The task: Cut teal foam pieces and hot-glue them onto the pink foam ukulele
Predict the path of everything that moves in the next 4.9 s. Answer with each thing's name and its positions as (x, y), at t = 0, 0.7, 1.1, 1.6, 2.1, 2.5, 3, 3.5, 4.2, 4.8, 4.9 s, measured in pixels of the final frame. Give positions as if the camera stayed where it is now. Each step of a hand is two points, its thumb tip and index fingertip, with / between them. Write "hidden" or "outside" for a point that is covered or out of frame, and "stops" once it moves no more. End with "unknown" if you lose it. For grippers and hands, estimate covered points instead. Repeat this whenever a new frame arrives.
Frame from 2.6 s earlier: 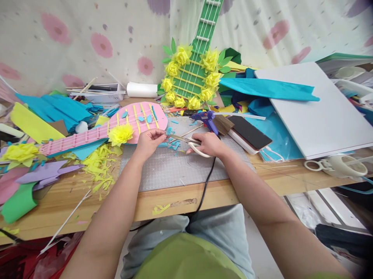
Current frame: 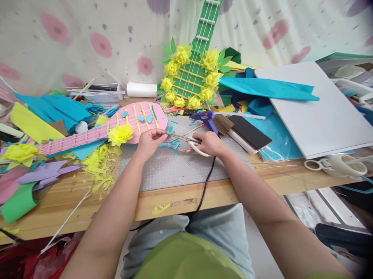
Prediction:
white-handled scissors: (187, 140) (187, 140) (186, 140) (187, 140) (187, 140) (191, 134) (189, 140) stops
small teal foam piece: (170, 129) (169, 128) (168, 128) (169, 128) (169, 127) (163, 126) (172, 138) (173, 128) (163, 130) (168, 133) (168, 132)
left hand: (171, 136)/(167, 135) (169, 134)/(166, 134) (169, 134)/(165, 133) (169, 134)/(166, 133) (170, 134)/(166, 133) (165, 131)/(162, 132) (171, 142)/(170, 141) (173, 133)/(170, 130) (165, 129)/(162, 131) (168, 131)/(166, 133) (168, 132)/(167, 134)
right hand: (186, 149)/(198, 146) (185, 149)/(197, 146) (185, 149)/(196, 146) (186, 149)/(197, 145) (186, 148)/(196, 145) (190, 141)/(196, 139) (178, 136)/(180, 125) (175, 128)/(181, 123) (165, 132)/(173, 129) (200, 124)/(207, 122) (199, 123)/(205, 123)

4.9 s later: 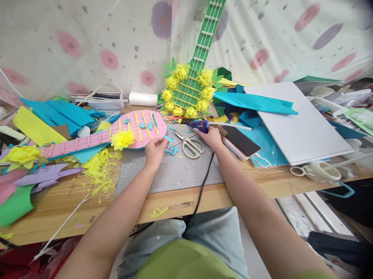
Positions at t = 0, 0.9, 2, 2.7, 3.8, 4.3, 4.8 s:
blue hot glue gun: (200, 126) (193, 134) (191, 135) (192, 135) (192, 134) (205, 125) (202, 126)
right hand: (196, 131)/(202, 132) (190, 140)/(192, 143) (186, 141)/(190, 143) (186, 141)/(190, 143) (187, 140)/(190, 141) (199, 129)/(203, 132) (201, 131)/(209, 130)

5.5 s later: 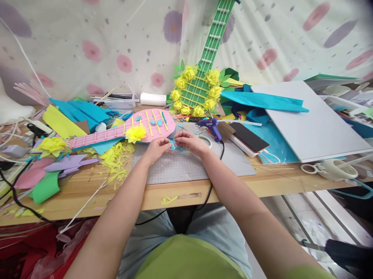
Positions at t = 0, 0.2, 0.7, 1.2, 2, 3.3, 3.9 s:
right hand: (175, 139)/(175, 137) (175, 141)/(174, 140) (175, 143)/(174, 142) (175, 144)/(175, 143) (175, 146)/(174, 143) (173, 143)/(173, 141) (185, 133)/(187, 136)

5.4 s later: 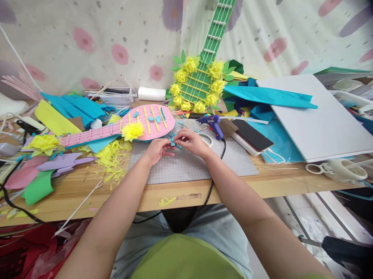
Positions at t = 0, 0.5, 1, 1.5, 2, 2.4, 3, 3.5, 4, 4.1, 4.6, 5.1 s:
small teal foam piece: (173, 143) (173, 143) (174, 142) (174, 143) (173, 143) (172, 142) (173, 140) (173, 139) (175, 137) stops
left hand: (171, 141)/(173, 143) (173, 141)/(174, 142) (177, 142)/(174, 143) (175, 143)/(175, 145) (174, 143)/(175, 144) (172, 143)/(174, 144) (175, 140)/(173, 142) (175, 137)/(173, 139) (171, 136)/(170, 134) (175, 138)/(171, 132) (156, 128)/(157, 131) (177, 136)/(175, 133)
right hand: (175, 141)/(174, 142) (176, 143)/(172, 144) (174, 142)/(173, 142) (174, 142)/(174, 142) (174, 141)/(174, 143) (175, 143)/(174, 143) (175, 141)/(174, 139) (172, 138)/(174, 138) (174, 134)/(179, 137) stops

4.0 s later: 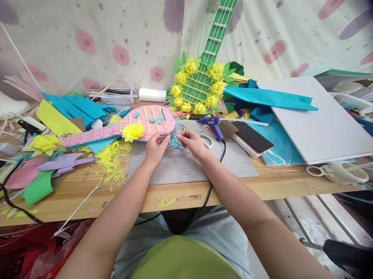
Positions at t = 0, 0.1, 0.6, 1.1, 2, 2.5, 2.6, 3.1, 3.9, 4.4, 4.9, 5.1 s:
left hand: (172, 136)/(170, 134) (175, 139)/(172, 133) (157, 129)/(158, 132) (178, 137)/(175, 134) (175, 133)/(173, 136) (178, 136)/(177, 135) (175, 134)/(176, 135) (178, 139)/(177, 134) (174, 136)/(172, 134) (169, 133)/(168, 132) stops
right hand: (175, 135)/(180, 138) (174, 135)/(179, 138) (174, 133)/(179, 137) (174, 135)/(177, 138) (172, 139)/(174, 142) (173, 137)/(175, 141) (174, 136)/(175, 140) (175, 136)/(176, 139) (178, 130)/(175, 136) (195, 134)/(200, 139) (201, 142)/(204, 143) (196, 140)/(199, 136)

